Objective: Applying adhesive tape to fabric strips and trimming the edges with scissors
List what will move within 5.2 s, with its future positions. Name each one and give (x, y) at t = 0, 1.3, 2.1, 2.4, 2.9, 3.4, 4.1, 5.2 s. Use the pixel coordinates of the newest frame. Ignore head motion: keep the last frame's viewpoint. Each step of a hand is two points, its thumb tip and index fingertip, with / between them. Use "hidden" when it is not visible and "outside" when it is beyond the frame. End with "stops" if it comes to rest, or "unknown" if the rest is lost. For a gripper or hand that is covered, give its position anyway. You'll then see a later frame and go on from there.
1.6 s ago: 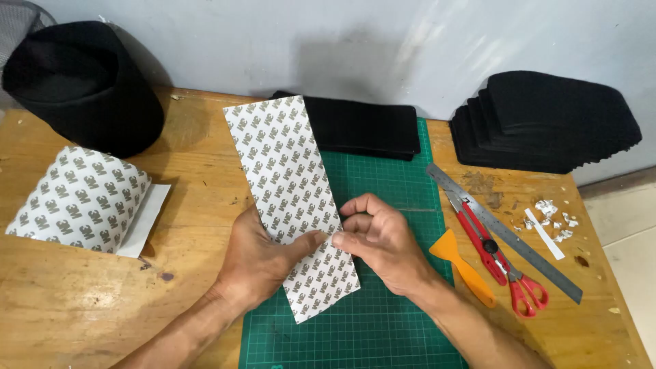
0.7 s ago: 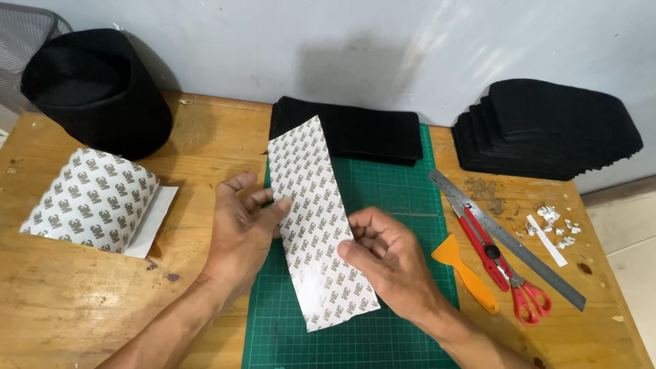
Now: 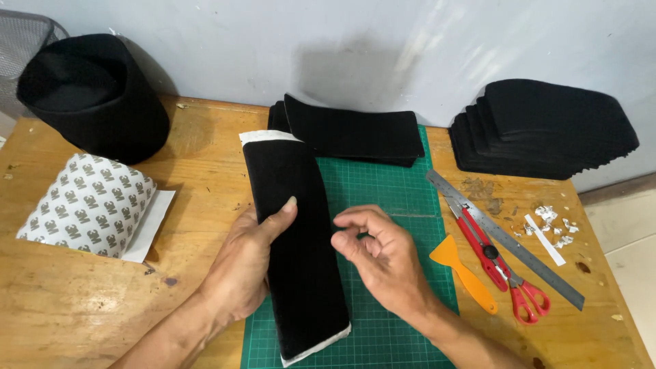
black fabric strip with white tape backing: (297, 246) (312, 282) (298, 304) (299, 302) (300, 286) (293, 286) (287, 302) (288, 297)
red-handled scissors: (511, 277) (511, 277) (511, 277) (511, 277) (511, 277) (517, 279) (532, 301) (345, 203)
left hand: (295, 200)/(307, 209) (325, 242)/(335, 235) (321, 237)/(302, 259) (323, 239)/(310, 256) (316, 237)/(291, 241) (318, 240)/(321, 217) (318, 239)/(324, 221) (325, 250)/(328, 245)
right hand: (336, 240)/(333, 227) (361, 214)/(356, 187) (347, 252)/(355, 245) (348, 254)/(358, 242) (486, 213)/(475, 212) (533, 310)/(537, 302) (543, 328)/(550, 323) (334, 235)/(349, 207)

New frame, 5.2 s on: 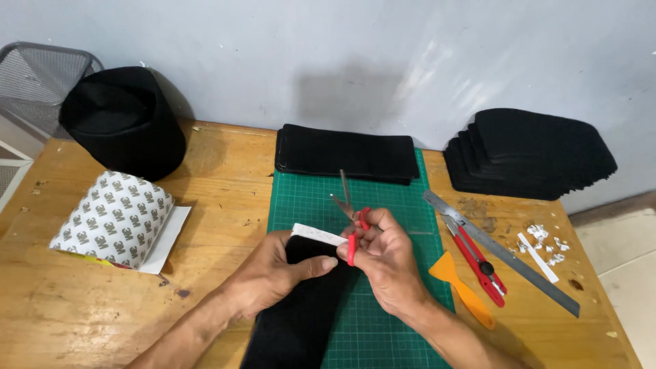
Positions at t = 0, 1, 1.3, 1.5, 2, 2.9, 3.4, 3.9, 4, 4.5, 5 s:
black fabric strip with white tape backing: (297, 307) (289, 306) (284, 311) (282, 313) (278, 317) (306, 260) (298, 215) (281, 196) (284, 194) (295, 297) (307, 312)
red-handled scissors: (354, 217) (364, 215) (367, 214) (366, 210) (358, 214) (360, 217) (357, 218) (364, 215) (376, 206) (384, 200) (367, 221)
left hand: (333, 262)/(336, 258) (308, 228)/(296, 251) (315, 238)/(295, 253) (316, 242)/(309, 251) (317, 251)/(318, 247) (301, 211)/(311, 200) (313, 224)/(311, 213) (299, 210)/(295, 204) (304, 212)/(299, 203) (309, 227)/(334, 237) (319, 292)/(312, 280)
right hand: (340, 249)/(354, 223) (353, 252)/(365, 228) (356, 247)/(364, 224) (355, 245)/(363, 222) (351, 245)/(363, 222) (343, 257)/(363, 226) (346, 251)/(365, 227) (348, 248)/(368, 222) (359, 237)/(378, 214) (366, 238)/(381, 209) (360, 253)/(370, 221)

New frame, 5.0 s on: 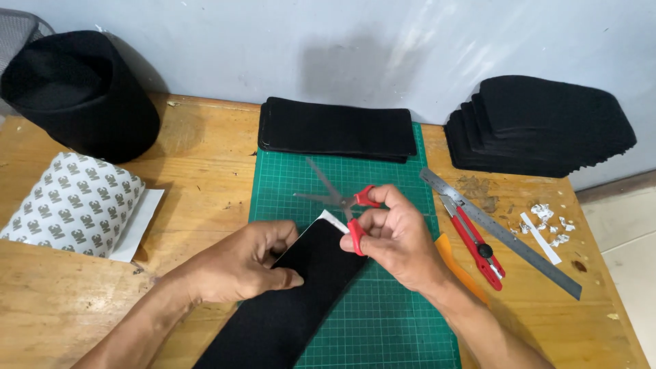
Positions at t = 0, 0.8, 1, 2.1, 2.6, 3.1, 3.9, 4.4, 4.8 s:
black fabric strip with white tape backing: (287, 302) (261, 315) (257, 314) (258, 288) (271, 291) (276, 291) (262, 291) (249, 292) (234, 294)
red-handled scissors: (345, 207) (344, 206) (348, 227) (329, 241) (329, 245) (328, 242) (325, 241) stops
left hand: (301, 280)/(292, 269) (308, 259)/(291, 257) (306, 255)/(287, 253) (287, 223)/(287, 217) (295, 231)/(302, 219) (297, 230)/(305, 214) (292, 230)/(295, 219) (286, 229)/(283, 218) (283, 227)/(238, 232)
right hand: (345, 239)/(356, 204) (335, 241)/(338, 222) (326, 259)/(338, 223) (325, 280)/(330, 285) (318, 282)/(308, 270) (317, 277)/(314, 277) (314, 277)/(331, 289) (317, 274)/(335, 293) (322, 276)/(338, 292)

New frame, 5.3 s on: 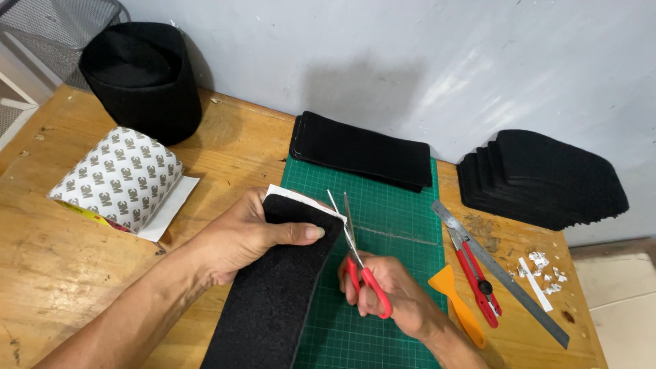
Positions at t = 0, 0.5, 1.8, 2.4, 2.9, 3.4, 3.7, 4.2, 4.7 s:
black fabric strip with white tape backing: (270, 292) (269, 294) (247, 302) (250, 304) (243, 307) (237, 308) (234, 308) (226, 298) (230, 296)
red-handled scissors: (356, 254) (355, 253) (353, 258) (354, 265) (353, 263) (350, 265) (353, 267) (349, 267) (346, 269)
left hand: (320, 234)/(319, 224) (325, 241)/(317, 233) (315, 250)/(326, 233) (317, 253)/(330, 237) (316, 259)/(329, 244) (315, 261)/(327, 248) (315, 263)/(322, 250) (302, 245)/(301, 242) (309, 246)/(316, 239)
right hand: (361, 302)/(362, 310) (361, 288)/(369, 315) (364, 294)/(376, 302) (369, 313)/(366, 311) (362, 298)/(368, 309) (374, 290)/(387, 313) (368, 313)/(374, 311) (357, 301)/(378, 308) (362, 302)/(360, 316)

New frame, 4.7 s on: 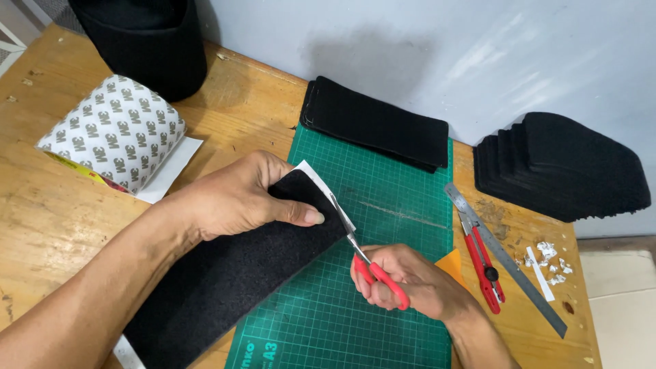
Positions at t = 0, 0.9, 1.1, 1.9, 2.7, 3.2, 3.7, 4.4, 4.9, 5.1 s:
black fabric strip with white tape backing: (234, 269) (230, 268) (227, 266) (230, 272) (230, 276) (225, 275) (225, 274) (229, 275) (281, 240) (300, 232)
red-handled scissors: (358, 249) (358, 249) (357, 248) (356, 248) (357, 252) (355, 257) (353, 254) (355, 256) (389, 240) (400, 240)
left hand: (320, 222)/(327, 214) (316, 224)/(322, 215) (314, 221)/(316, 216) (318, 226)/(321, 220) (320, 230)/(322, 223) (318, 235)/(319, 228) (316, 234)/(325, 223) (323, 235)/(299, 234) (364, 209)/(365, 206) (371, 193)/(336, 182)
right hand: (375, 284)/(368, 297) (397, 275)/(394, 307) (389, 277)/(373, 298) (362, 290)/(375, 300) (376, 282)/(376, 299) (386, 285)/(372, 307) (357, 299)/(369, 301) (358, 302)/(373, 303) (395, 284)/(404, 294) (406, 268)/(402, 284)

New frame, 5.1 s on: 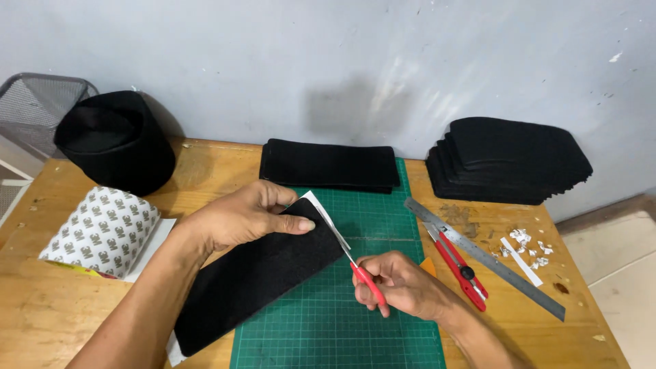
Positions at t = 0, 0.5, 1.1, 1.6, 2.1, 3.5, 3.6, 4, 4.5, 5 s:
black fabric strip with white tape backing: (256, 275) (255, 275) (256, 278) (260, 280) (260, 283) (260, 289) (260, 290) (259, 285) (261, 293) (264, 295)
left hand: (312, 227)/(278, 225) (319, 225)/(273, 223) (319, 228)/(279, 229) (321, 231)/(295, 239) (320, 232)/(299, 239) (321, 238)/(294, 242) (321, 238)/(298, 244) (320, 229)/(304, 238) (324, 244)/(325, 248) (329, 248)/(329, 252)
right hand: (362, 285)/(364, 301) (360, 298)/(368, 309) (362, 293)/(363, 308) (362, 297)/(370, 308) (371, 302)/(378, 313) (362, 296)/(361, 309) stops

